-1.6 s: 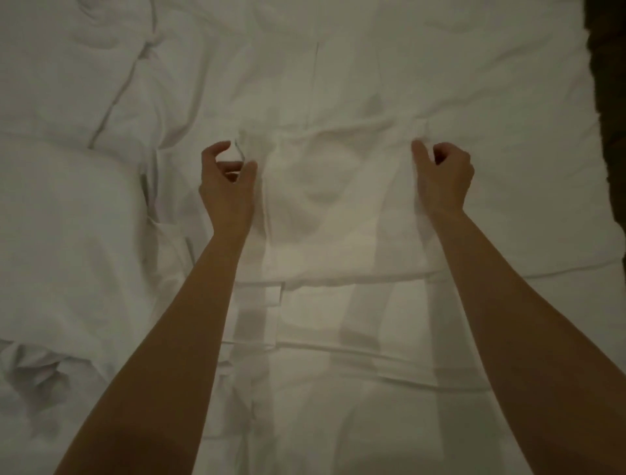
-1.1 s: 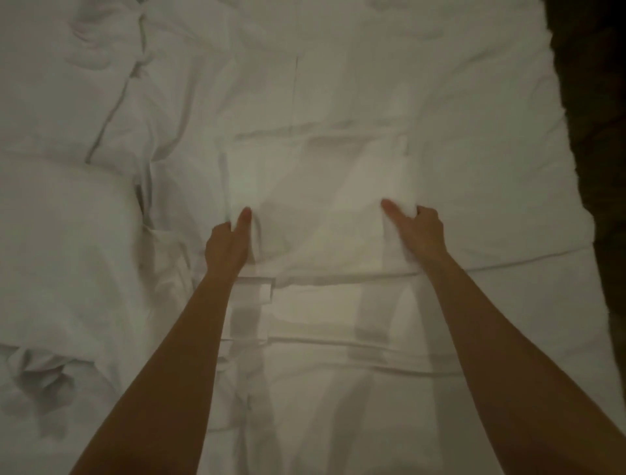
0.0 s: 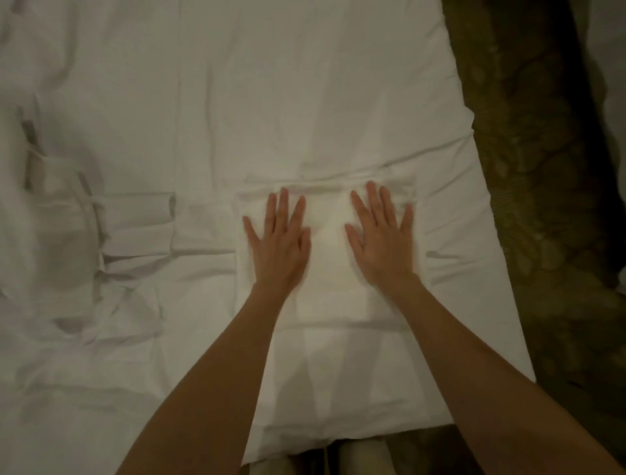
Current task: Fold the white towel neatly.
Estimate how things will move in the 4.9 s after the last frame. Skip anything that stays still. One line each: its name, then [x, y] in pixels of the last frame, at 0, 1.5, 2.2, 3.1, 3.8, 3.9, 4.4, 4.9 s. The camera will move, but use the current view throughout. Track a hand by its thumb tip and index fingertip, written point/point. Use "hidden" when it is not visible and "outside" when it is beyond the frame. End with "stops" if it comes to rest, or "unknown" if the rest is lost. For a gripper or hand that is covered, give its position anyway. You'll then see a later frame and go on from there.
off-white rectangular towel: [34, 225] [34, 225] [35, 190] [94, 205] outside outside [29, 287] outside
left hand: [304, 229]/[296, 201] [37, 242]/[17, 201] [2, 253]/[30, 263] [109, 221]/[127, 238] outside outside outside outside
right hand: [350, 226]/[357, 197] [59, 255]/[95, 221] [40, 157]/[85, 161] [99, 275]/[92, 260] outside outside outside outside

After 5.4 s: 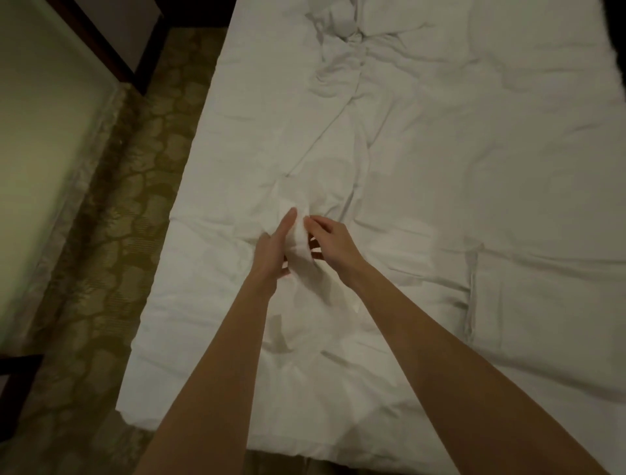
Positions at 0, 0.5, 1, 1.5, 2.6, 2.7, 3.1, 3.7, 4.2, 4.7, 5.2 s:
off-white rectangular towel: [303, 255] [371, 223] [469, 271] [498, 288] [516, 304] [519, 307] [515, 312] [506, 310] [489, 297] [473, 300] [480, 302]
left hand: [298, 210]/[301, 229] [410, 216]/[396, 193] [604, 300]/[573, 266] [595, 347]/[588, 352] [417, 358]/[415, 352] [410, 355]/[395, 347] [373, 350]/[372, 346] [388, 261]/[381, 270] [366, 228]/[362, 237] [350, 273]/[338, 269] [353, 301]/[342, 312]
right hand: [307, 217]/[295, 223] [377, 172]/[374, 194] [574, 234]/[568, 237] [592, 322]/[592, 325] [566, 357]/[555, 359] [578, 362]/[567, 368] [521, 364]/[515, 366] [454, 351]/[433, 352] [433, 347]/[429, 350] [416, 353]/[417, 358] [433, 351]/[426, 360]

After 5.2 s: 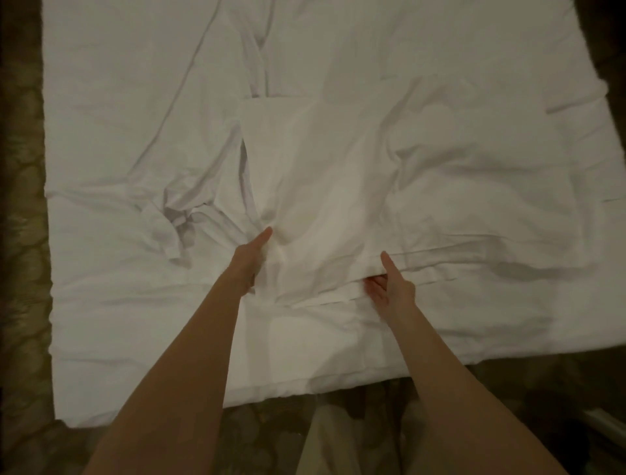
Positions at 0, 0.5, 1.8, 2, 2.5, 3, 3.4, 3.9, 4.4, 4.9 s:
off-white rectangular towel: [411, 186] [409, 181] [397, 190] [400, 190] [397, 190] [405, 190] [401, 186] [408, 182] [406, 184] [368, 174]
left hand: [278, 227]/[275, 245] [270, 205]/[270, 215] [294, 259]/[279, 265] [292, 261]/[276, 266] [302, 233]/[260, 229] [498, 244]/[481, 214] [511, 243]/[497, 209] [555, 178]/[543, 148] [543, 194]/[519, 168] [386, 142]/[387, 147]
right hand: [376, 255]/[372, 267] [419, 251]/[417, 255] [560, 238]/[562, 250] [581, 249]/[585, 257] [572, 247]/[582, 249] [617, 237]/outside [592, 206]/[592, 218] [557, 180]/[563, 190] [573, 181]/[576, 192] [379, 193]/[373, 165]

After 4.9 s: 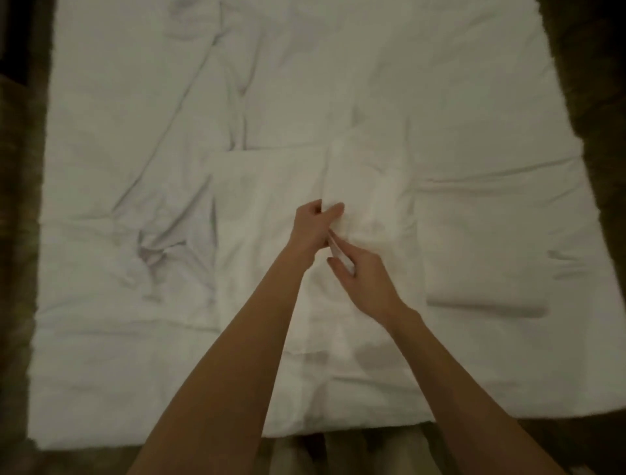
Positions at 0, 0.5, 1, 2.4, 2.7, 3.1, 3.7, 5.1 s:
off-white rectangular towel: [323, 235] [293, 259] [287, 246] [297, 248] [296, 259] [278, 208] [282, 186] [292, 223]
left hand: [342, 205]/[344, 208] [230, 242]/[233, 246] [221, 152]/[224, 158] [248, 317]/[242, 318] [239, 317]/[219, 293] [187, 205]/[214, 208] [218, 190]/[221, 190] [235, 237]/[227, 232]
right hand: [329, 256]/[327, 226] [232, 287]/[236, 272] [326, 135]/[336, 147] [344, 299]/[359, 299] [353, 299]/[370, 289] [368, 182]/[351, 192] [346, 159]/[351, 173] [361, 207]/[362, 228]

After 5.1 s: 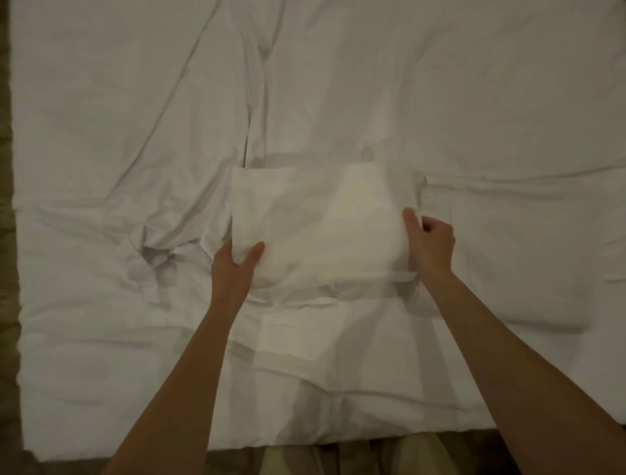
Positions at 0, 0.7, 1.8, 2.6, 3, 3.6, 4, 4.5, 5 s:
off-white rectangular towel: [325, 225] [332, 233] [524, 260] stops
long white cloth: [220, 88] [220, 88] [220, 88] [220, 88] [220, 88] [232, 112] [239, 113] [266, 120] [271, 135]
left hand: [260, 241]/[248, 232] [257, 215]/[237, 216] [494, 239]/[488, 208] [505, 256]/[495, 221] [469, 249]/[460, 218] [180, 325]/[181, 334] [230, 307]/[235, 309] [154, 283]/[165, 279] [122, 317]/[154, 315]
right hand: [408, 211]/[407, 235] [428, 193]/[428, 183] [522, 237]/[527, 210] [567, 241]/[575, 213] [507, 248]/[510, 220] [311, 231]/[320, 237] [345, 245]/[354, 237] [393, 250]/[397, 253] [383, 299]/[392, 296]

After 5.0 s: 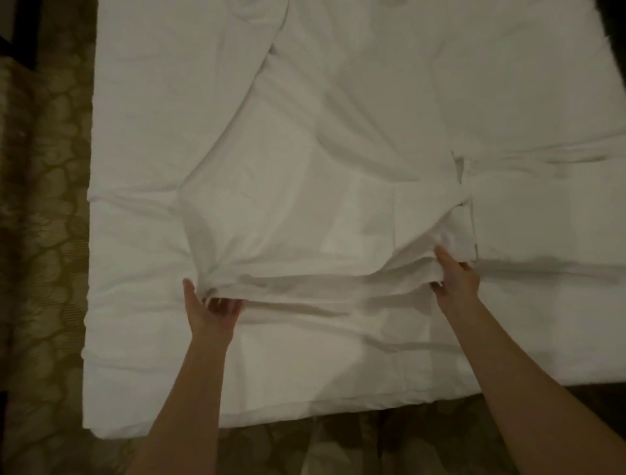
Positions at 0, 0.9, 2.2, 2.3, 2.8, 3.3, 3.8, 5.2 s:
long white cloth: [313, 127] [308, 136] [335, 135] [335, 135] [339, 148] [323, 151] [322, 159] [377, 162]
left hand: [196, 274]/[220, 277] [378, 262]/[379, 267] [262, 303]/[275, 305] [253, 295]/[260, 296] [234, 338]/[235, 337] [290, 331]/[296, 325] [384, 315]/[377, 313] [219, 312]/[214, 311]
right hand: [430, 249]/[437, 248] [434, 241]/[438, 253] [441, 274]/[421, 280] [421, 271]/[401, 277] [432, 303]/[426, 300] [431, 271]/[416, 267] [481, 286]/[470, 276] [264, 339]/[275, 340]

